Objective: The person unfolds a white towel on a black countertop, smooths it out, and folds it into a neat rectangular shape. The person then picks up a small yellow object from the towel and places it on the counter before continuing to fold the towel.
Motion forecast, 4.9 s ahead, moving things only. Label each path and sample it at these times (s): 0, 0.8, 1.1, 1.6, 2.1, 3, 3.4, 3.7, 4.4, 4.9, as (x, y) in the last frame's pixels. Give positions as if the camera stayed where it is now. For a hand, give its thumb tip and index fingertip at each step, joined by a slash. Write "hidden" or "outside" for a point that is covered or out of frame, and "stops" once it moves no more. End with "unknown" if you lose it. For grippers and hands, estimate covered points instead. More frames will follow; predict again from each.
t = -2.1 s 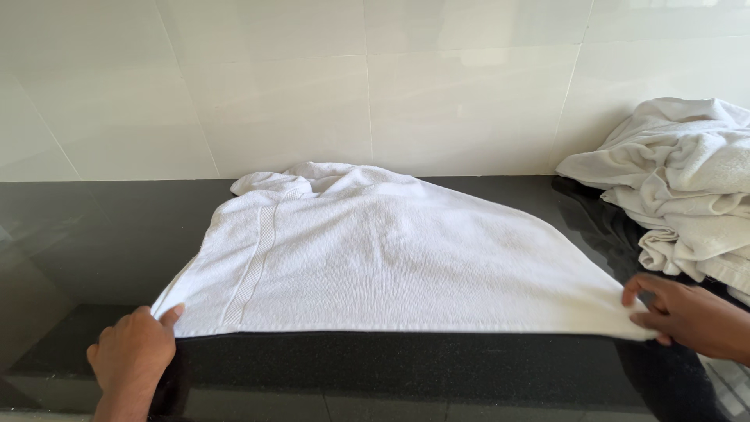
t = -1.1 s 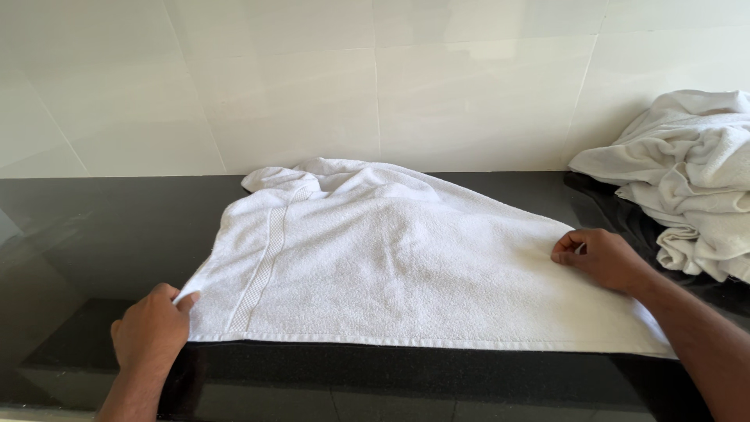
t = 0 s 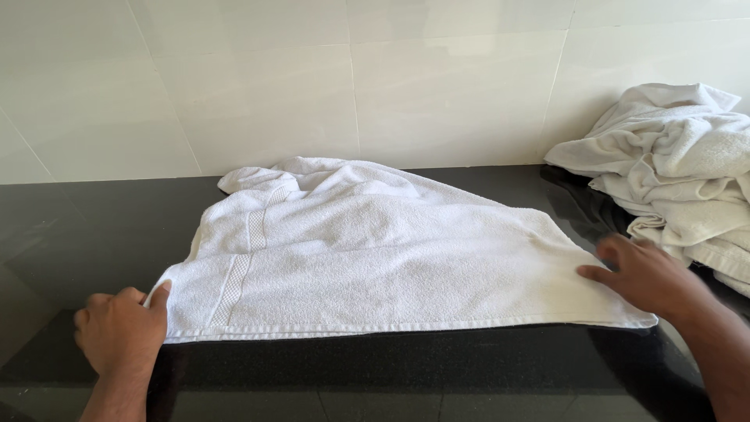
white towel: (375, 256) (372, 258) (374, 256) (374, 263) (372, 264) (387, 270) (373, 266) (373, 258) (373, 260) (366, 262)
left hand: (167, 289)/(145, 311) (164, 299)/(147, 319) (165, 303)/(145, 322) (153, 310)/(122, 306) (306, 292)/(289, 251) (277, 223)/(258, 223) (298, 235)/(268, 237) (269, 214)/(250, 214) (352, 222)/(330, 198) (261, 208)/(246, 228)
right hand: (578, 272)/(606, 259) (593, 270)/(614, 279) (601, 270)/(632, 275) (603, 272)/(630, 253) (465, 275)/(461, 238) (468, 218)/(472, 205) (423, 221)/(431, 213) (447, 181)/(459, 176) (405, 183)/(399, 189) (387, 215)/(394, 194)

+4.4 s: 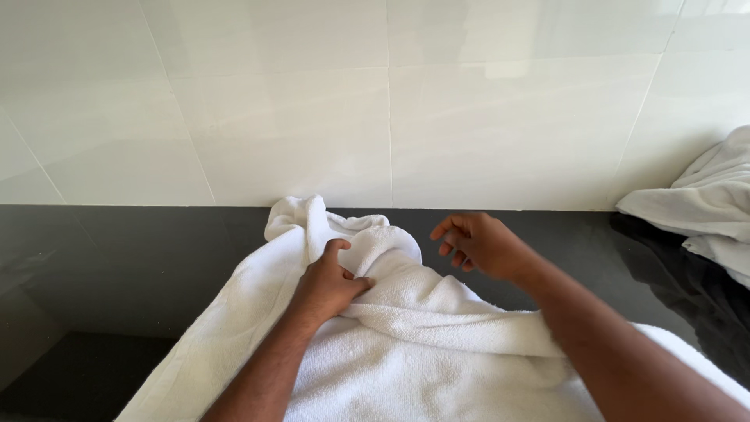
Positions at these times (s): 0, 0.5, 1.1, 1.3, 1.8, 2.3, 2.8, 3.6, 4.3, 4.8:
white towel: (398, 334) (390, 330) (376, 327) (379, 325) (384, 331) (396, 327) (409, 322) (409, 311) (409, 317) (418, 315)
left hand: (375, 282)/(348, 246) (265, 251)/(248, 272) (254, 249)/(274, 254) (235, 251)/(261, 255) (286, 253)/(298, 257) (293, 251)/(298, 249) (272, 260)/(268, 250) (232, 248)/(218, 252) (272, 281)/(252, 255) (307, 247)/(268, 204)
right hand: (445, 236)/(436, 241) (420, 276)/(429, 243) (446, 234)/(431, 249) (453, 237)/(440, 247) (393, 298)/(405, 289) (463, 220)/(452, 219) (516, 242)/(524, 242) (606, 211)/(611, 205) (576, 227)/(581, 232) (559, 233)/(587, 202)

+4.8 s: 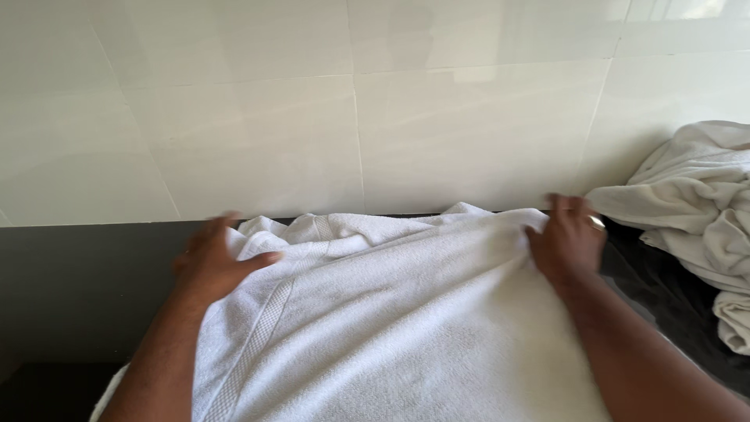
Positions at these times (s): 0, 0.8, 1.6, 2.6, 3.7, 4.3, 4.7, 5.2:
white towel: (393, 325) (405, 310) (376, 309) (361, 313) (374, 313) (346, 315) (348, 326) (409, 305)
left hand: (275, 261)/(230, 218) (358, 266)/(335, 237) (308, 309)/(299, 266) (441, 345)/(426, 318) (346, 353)/(298, 318) (279, 318)/(234, 293) (285, 321)/(253, 291) (295, 268)/(270, 242)
right hand: (527, 234)/(551, 203) (477, 238)/(488, 228) (447, 301)/(461, 260) (396, 327)/(403, 281) (477, 291)/(464, 249) (417, 236)/(416, 214) (391, 267)/(396, 231) (522, 231)/(543, 217)

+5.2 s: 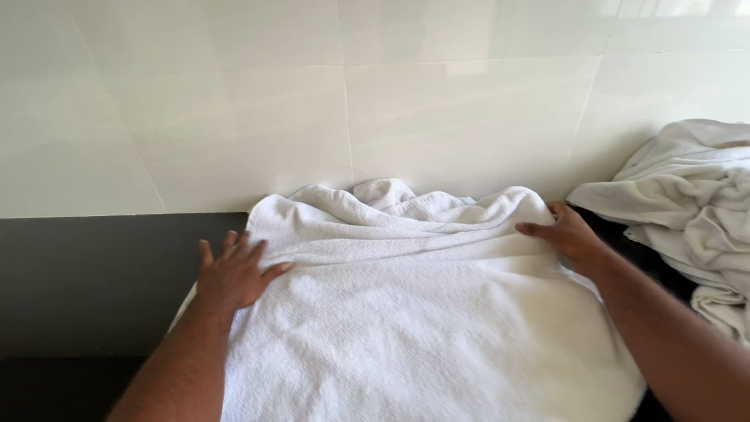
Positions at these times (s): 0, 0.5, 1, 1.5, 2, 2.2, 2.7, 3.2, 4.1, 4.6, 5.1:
white towel: (404, 302) (400, 320) (397, 330) (391, 339) (388, 345) (379, 357) (389, 357) (393, 336) (406, 352) (413, 369) (427, 379)
left hand: (290, 265)/(264, 239) (219, 328)/(171, 338) (188, 331)/(167, 322) (164, 338)/(119, 338) outside/(82, 405) (84, 410)/(73, 412) (68, 404)/(51, 402) (76, 398)/(58, 395) (77, 406)/(60, 403) (81, 399)/(63, 402) outside
right hand: (517, 228)/(538, 215) (577, 299)/(585, 289) (630, 335)/(626, 319) (726, 350)/(711, 339) (720, 342)/(705, 345) outside/(731, 283) outside/(735, 279) outside/(721, 298) outside outside outside

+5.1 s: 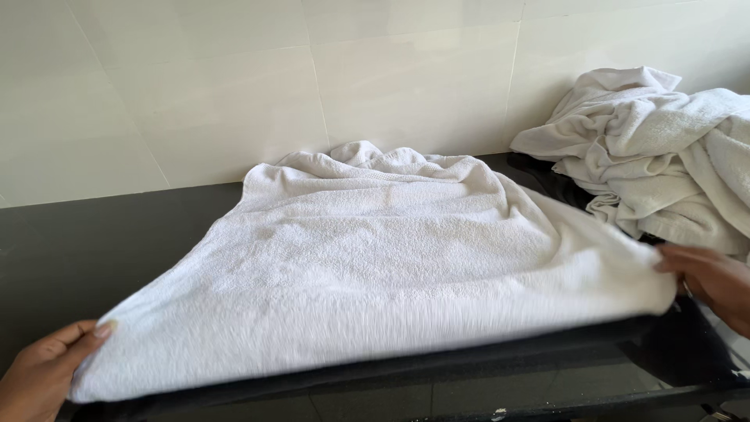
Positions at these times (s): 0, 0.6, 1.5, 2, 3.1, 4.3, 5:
white towel: (375, 264) (382, 273) (363, 272) (358, 275) (337, 270) (346, 257) (339, 251)
left hand: (103, 325)/(118, 337) (125, 343)/(109, 359) (215, 311)/(197, 279) (346, 331)/(296, 292) (277, 295)/(255, 262) (292, 284)/(275, 249) (296, 284)/(258, 264)
right hand: (651, 255)/(645, 259) (636, 275)/(656, 267) (425, 317)/(436, 258) (398, 251)/(378, 211) (402, 231)/(407, 204) (384, 244)/(422, 201) (405, 216)/(405, 189)

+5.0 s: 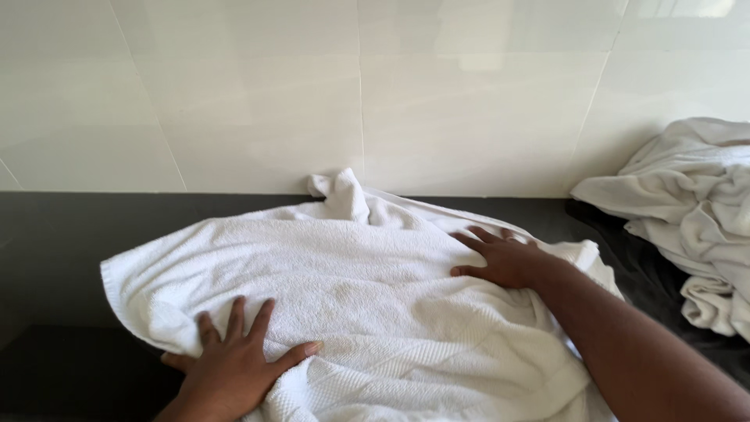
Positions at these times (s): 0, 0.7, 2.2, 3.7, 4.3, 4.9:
white towel: (363, 311) (418, 295) (425, 324) (418, 342) (424, 332) (429, 320)
left hand: (304, 353)/(261, 313) (295, 246)/(262, 210) (212, 348)/(176, 318) (45, 419)/outside outside outside
right hand: (454, 275)/(453, 235) (532, 262)/(561, 236) (641, 344)/(646, 271) outside (692, 366)/(729, 361) (741, 353)/outside

